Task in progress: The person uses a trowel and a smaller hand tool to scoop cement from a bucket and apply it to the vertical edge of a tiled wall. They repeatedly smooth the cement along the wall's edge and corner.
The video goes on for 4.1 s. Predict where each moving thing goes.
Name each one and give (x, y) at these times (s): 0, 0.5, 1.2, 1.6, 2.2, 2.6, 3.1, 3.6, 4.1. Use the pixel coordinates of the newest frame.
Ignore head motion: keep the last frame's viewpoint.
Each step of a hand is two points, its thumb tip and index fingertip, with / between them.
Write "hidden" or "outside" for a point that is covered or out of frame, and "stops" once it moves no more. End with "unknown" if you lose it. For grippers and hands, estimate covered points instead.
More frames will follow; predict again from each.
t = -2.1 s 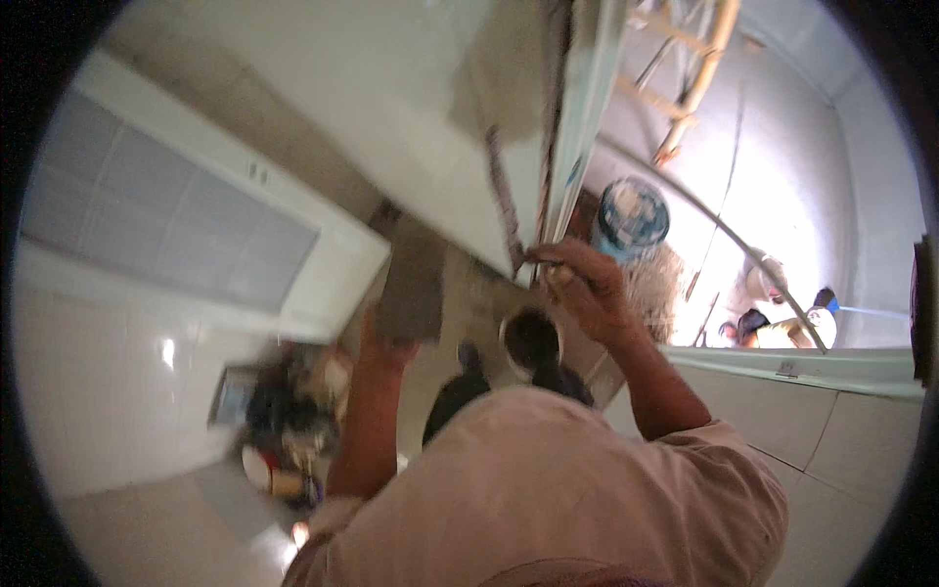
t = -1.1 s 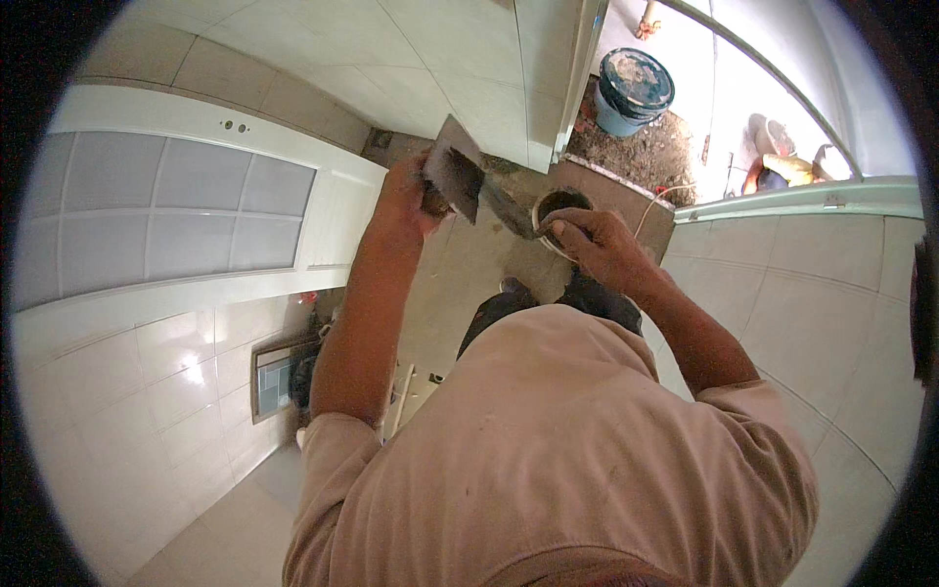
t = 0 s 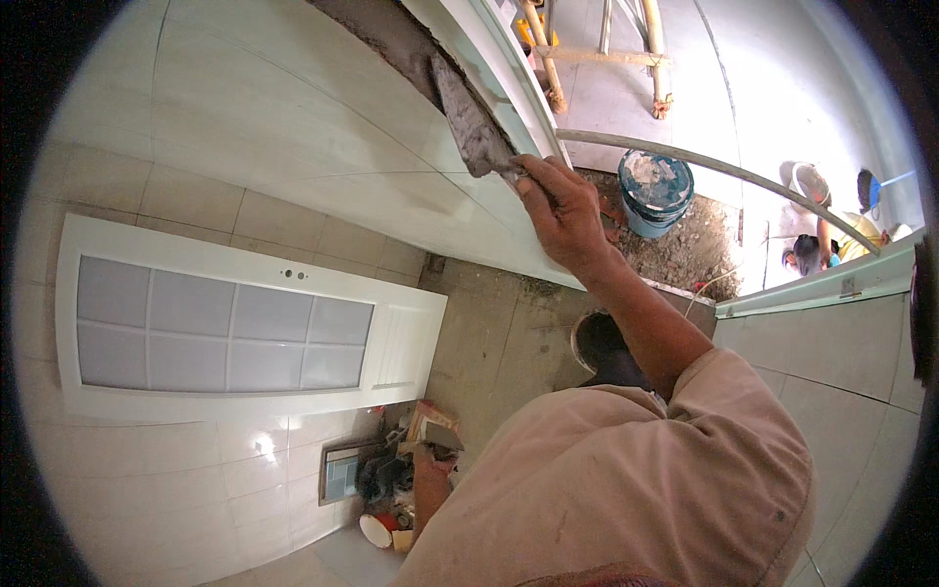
pointed trowel with wooden handle: (478, 139) (482, 138) (491, 144) (494, 151) (476, 123) (465, 105) (406, 26) (400, 33) (382, 8)
flat rectangular plastering float: (440, 437) (439, 431) (442, 446) (446, 443) (448, 435) (454, 428) (456, 413) (457, 409) (468, 412)
left hand: (421, 431)/(432, 426) (421, 428)/(433, 423) (426, 443)/(437, 439) (428, 440)/(440, 435) (430, 435)/(442, 430) (439, 425)/(451, 422) (443, 413)/(454, 409) (441, 411)/(453, 405) (450, 412)/(462, 404)
right hand: (526, 186)/(520, 164) (544, 168)/(534, 152) (538, 182)/(527, 167) (545, 195)/(536, 180) (535, 163)/(525, 150) (528, 149)/(518, 138) (489, 62)/(474, 58) (480, 76)/(474, 65) (451, 35)/(450, 38)

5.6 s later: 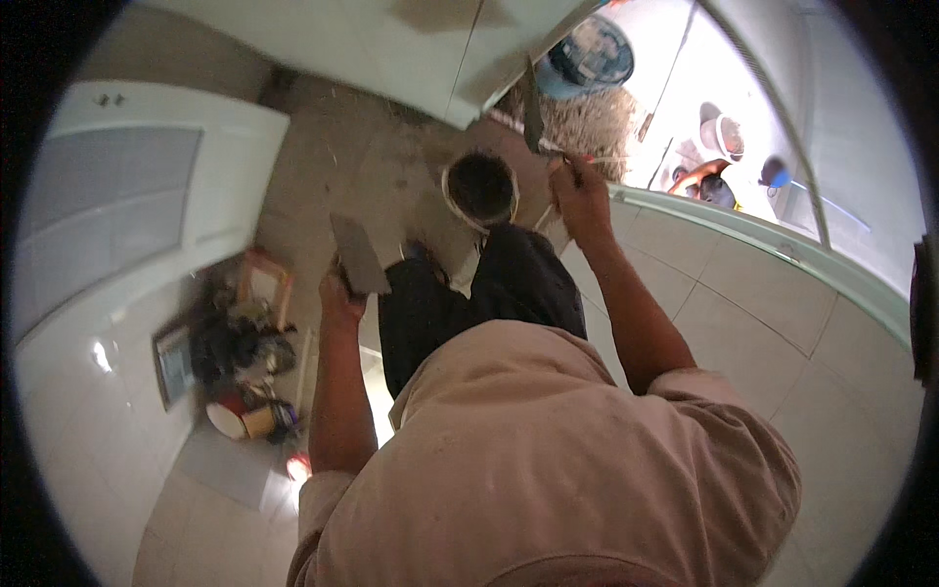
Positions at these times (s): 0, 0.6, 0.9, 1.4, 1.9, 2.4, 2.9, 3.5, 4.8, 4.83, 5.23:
pointed trowel with wooden handle: (534, 129) (492, 189) (495, 198) (490, 194) (481, 193) (481, 196) (470, 163) (508, 161) (554, 237) (557, 216) (533, 192)
flat rectangular plastering float: (359, 255) (437, 213) (450, 193) (449, 197) (454, 197) (441, 201) (403, 172) (234, 162) (376, 118) (374, 118) (399, 95)
left hand: (347, 259)/(357, 250) (423, 201)/(435, 210) (440, 182)/(438, 193) (444, 190)/(437, 201) (449, 190)/(436, 199) (434, 193)/(426, 204) (373, 175)/(396, 160) (181, 208)/(209, 162) (322, 112)/(368, 80) (322, 112)/(370, 80) (359, 75)/(395, 54)
right hand: (552, 179)/(551, 167) (492, 206)/(495, 205) (500, 210)/(503, 203) (485, 198)/(492, 206) (477, 198)/(478, 203) (495, 207)/(489, 212) (506, 234)/(500, 200) (528, 269)/(527, 248) (634, 253)/(603, 256) (641, 239)/(612, 238) (612, 186)/(614, 204)

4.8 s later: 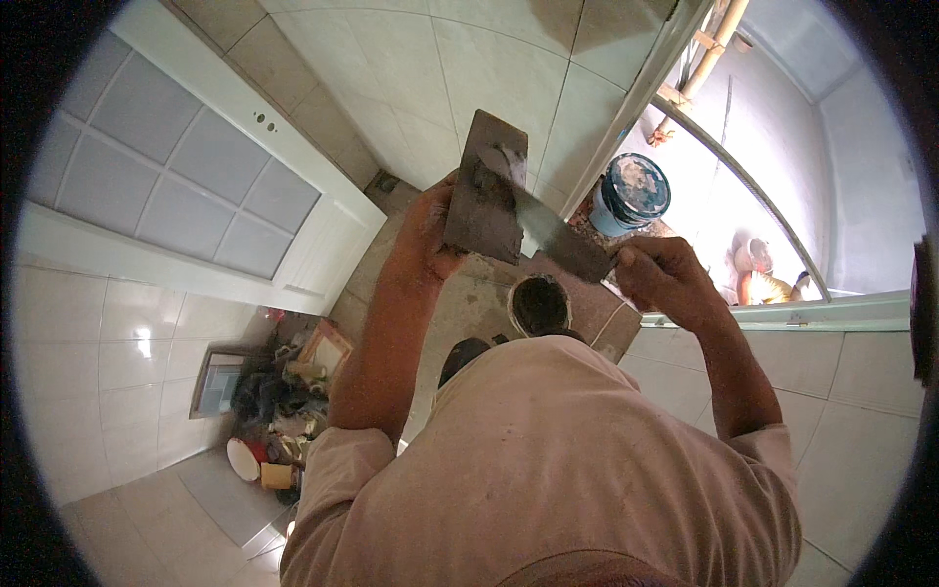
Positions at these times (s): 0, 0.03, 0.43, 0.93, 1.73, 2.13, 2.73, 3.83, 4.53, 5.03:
flat rectangular plastering float: (487, 186) (487, 185) (499, 181) (459, 140) (373, 178) (363, 175) (357, 190) (350, 203) stops
left hand: (460, 174)/(486, 165) (462, 173)/(488, 164) (479, 163)/(500, 157) (429, 161)/(436, 152) (357, 190)/(368, 172) (325, 191)/(344, 170) (324, 209)/(339, 185) (321, 222)/(336, 196) (325, 225)/(342, 198) (322, 232)/(337, 206)
right hand: (622, 254)/(610, 272) (625, 246)/(615, 261) (616, 236)/(621, 255) (817, 62)/(775, 67) unknown

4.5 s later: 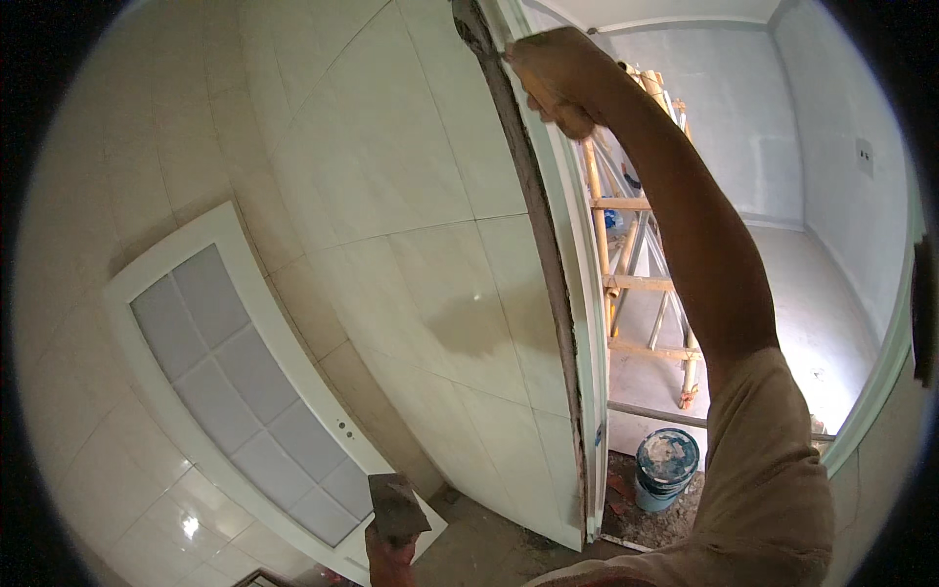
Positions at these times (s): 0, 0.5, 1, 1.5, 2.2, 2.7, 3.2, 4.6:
pointed trowel with wooden handle: (481, 41) outside outside (486, 11) (490, 12) (502, 34) (470, 259) (500, 511)
flat rectangular plastering float: (396, 505) (398, 505) (395, 500) (399, 491) (396, 496) (410, 486) (420, 473) (445, 494)
left hand: (377, 514)/(389, 500) (375, 518)/(387, 504) (379, 507)/(390, 494) (380, 500)/(391, 488) (389, 502)/(397, 490) (394, 496)/(406, 486) (413, 483)/(423, 471) (426, 487)/(443, 480)
right hand: (511, 79)/(524, 81) outside/(509, 16) outside/(513, 13) (519, 27)/(529, 43) (528, 20)/(529, 43) (526, 51)/(533, 67) (517, 279)/(530, 294) (544, 517)/(540, 504)

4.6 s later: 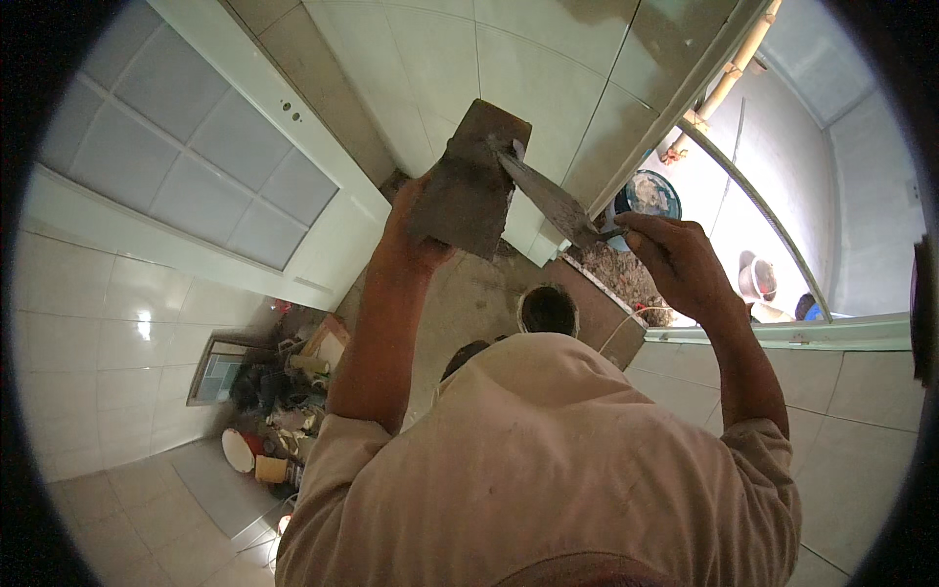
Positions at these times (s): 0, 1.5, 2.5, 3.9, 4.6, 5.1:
pointed trowel with wooden handle: (565, 214) (586, 237) hidden hidden hidden hidden
flat rectangular plastering float: (471, 179) (516, 140) (449, 160) (419, 168) (422, 169) (402, 188)
left hand: (443, 167)/(469, 157) (505, 134)/(503, 117) (427, 148)/(447, 133) (392, 165)/(409, 149) (394, 167)/(412, 147) (376, 192)/(392, 174)
right hand: (635, 239)/(623, 218) (622, 264)/(602, 288) unknown

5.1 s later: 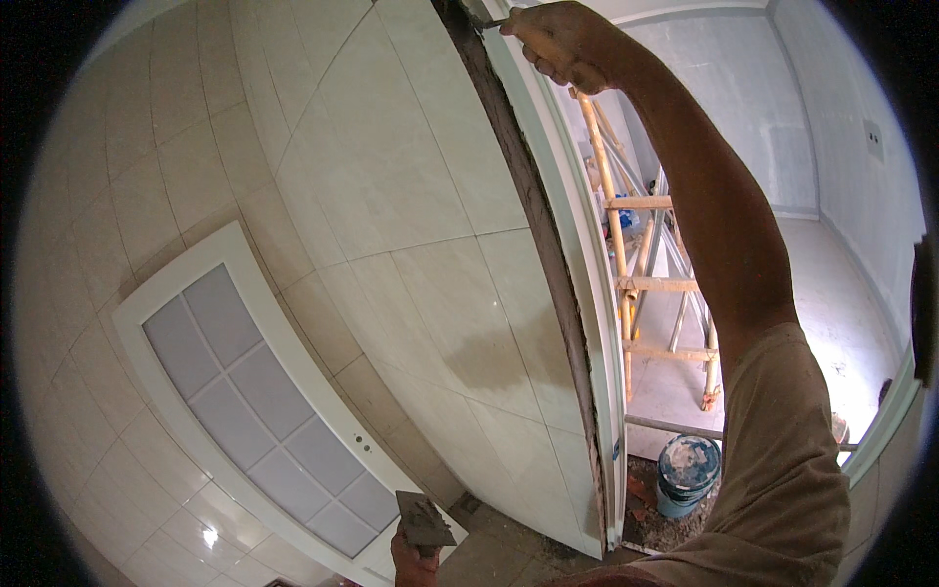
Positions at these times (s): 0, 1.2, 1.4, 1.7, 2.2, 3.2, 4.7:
pointed trowel with wooden handle: (478, 21) (514, 86) (508, 93) (490, 155) (508, 88) (472, 4) (510, 107)
right hand: (514, 17)/(518, 37) (571, 101)/(553, 117) (557, 113)/(544, 132) (546, 170)/(538, 173) (551, 129)/(542, 120) (512, 6)/(507, 23) (562, 119)/(551, 142)

